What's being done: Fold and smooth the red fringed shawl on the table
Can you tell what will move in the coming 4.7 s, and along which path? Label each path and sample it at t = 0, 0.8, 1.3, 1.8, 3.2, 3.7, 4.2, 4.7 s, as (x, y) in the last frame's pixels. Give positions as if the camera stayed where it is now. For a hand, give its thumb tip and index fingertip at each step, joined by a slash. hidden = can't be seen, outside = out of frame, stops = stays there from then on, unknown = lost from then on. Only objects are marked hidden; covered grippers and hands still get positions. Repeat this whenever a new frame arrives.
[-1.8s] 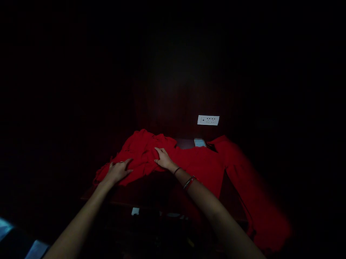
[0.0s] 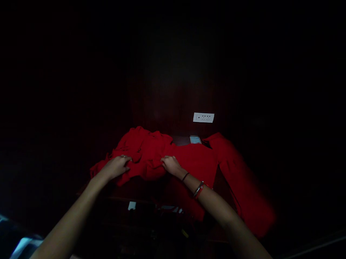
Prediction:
red fringed shawl: (151, 165) (160, 166) (170, 170) (184, 171) (187, 167) (195, 158) (188, 167) (185, 167)
left hand: (127, 167)/(132, 163) (147, 172)/(148, 165) (155, 162)/(158, 161) (170, 164)/(172, 163) (169, 162)/(168, 155) (166, 163)/(164, 154) (169, 165)/(167, 155) (164, 167)/(162, 157)
right hand: (163, 163)/(160, 161) (184, 155)/(179, 154) (170, 182)/(167, 165) (207, 153)/(203, 150) (201, 167)/(197, 160) (242, 137)/(237, 136) (200, 162)/(198, 156) (198, 164)/(198, 165)

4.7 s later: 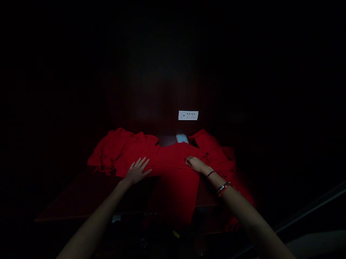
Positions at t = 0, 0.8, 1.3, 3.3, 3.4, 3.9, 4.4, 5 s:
red fringed shawl: (173, 167) (173, 158) (175, 168) (181, 167) (181, 166) (177, 164) stops
left hand: (151, 170)/(148, 159) (138, 146)/(134, 141) (155, 160)/(154, 152) (171, 168)/(169, 159) (174, 171)/(172, 159) (162, 175)/(163, 164) (162, 175)/(164, 165) (168, 173)/(170, 157)
right hand: (186, 162)/(186, 163) (206, 139)/(207, 143) (195, 153)/(195, 151) (208, 147)/(209, 146) (196, 154)/(195, 150) (223, 159)/(218, 151) unknown

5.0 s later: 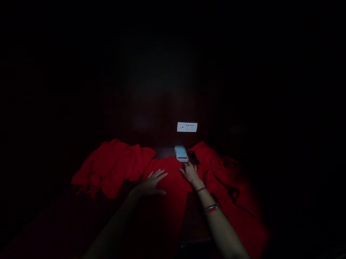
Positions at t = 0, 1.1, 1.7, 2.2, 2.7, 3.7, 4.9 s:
left hand: (165, 193)/(167, 173) (164, 187)/(165, 176) unknown
right hand: (180, 169)/(182, 162) (195, 172)/(192, 166) (205, 169)/(208, 160) (238, 156)/(234, 156) unknown

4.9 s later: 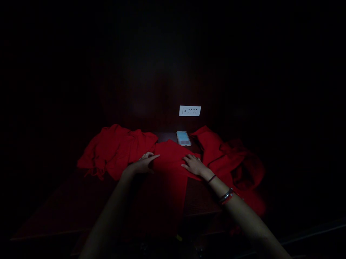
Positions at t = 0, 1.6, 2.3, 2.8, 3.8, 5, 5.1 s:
red fringed shawl: (172, 169) (170, 167) (170, 168) (171, 169) (179, 163) (182, 166) (183, 167)
right hand: (181, 164)/(181, 158) (172, 156)/(171, 158) (170, 165)/(171, 156) unknown

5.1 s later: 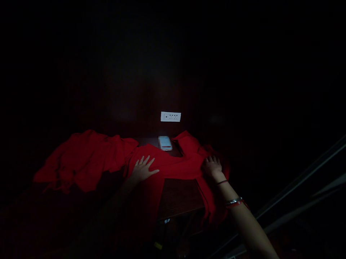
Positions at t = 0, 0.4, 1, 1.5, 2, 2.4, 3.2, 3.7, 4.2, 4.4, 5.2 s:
red fringed shawl: (163, 170) (159, 171) (159, 173) (161, 171) (160, 175) (161, 179) (159, 175) stops
left hand: (158, 170)/(154, 158) (154, 167)/(152, 158) (156, 165)/(160, 159) (159, 162)/(160, 156) (157, 173)/(158, 162) (156, 170)/(157, 163) (149, 167)/(149, 159) (149, 168)/(149, 160) (149, 168)/(148, 159) (149, 167)/(147, 158) (156, 174)/(157, 162)
right hand: (202, 164)/(205, 158) (164, 168)/(166, 157) (172, 177)/(171, 177) (173, 175)/(173, 174) (170, 174)/(172, 164) (163, 168)/(167, 157) (170, 158)/(169, 158) (174, 159)/(172, 154) (177, 156)/(173, 149) (179, 157)/(174, 152) (175, 161)/(173, 159)

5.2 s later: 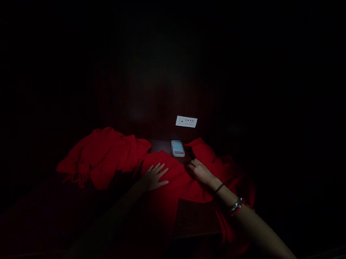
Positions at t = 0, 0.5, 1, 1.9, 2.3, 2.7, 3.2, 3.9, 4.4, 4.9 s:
red fringed shawl: (171, 184) (170, 185) (167, 185) (162, 182) (162, 180) (162, 181) (160, 181) (170, 188) (165, 184) (163, 184)
left hand: (167, 182)/(168, 169) (165, 179)/(166, 168) (149, 163)/(146, 162) (146, 163)/(144, 164) (148, 166)/(143, 166) (149, 166)/(143, 166) (146, 172)/(142, 170) (163, 182)/(162, 172) (158, 171)/(153, 162) (156, 170)/(158, 161)
right hand: (188, 171)/(186, 168) (182, 187)/(179, 176) (178, 170)/(176, 168) (160, 158)/(158, 155) (149, 156)/(151, 158) (152, 145)/(152, 147) (150, 144)/(150, 145) (171, 168)/(172, 162) (167, 170)/(167, 163) (165, 175)/(164, 166)

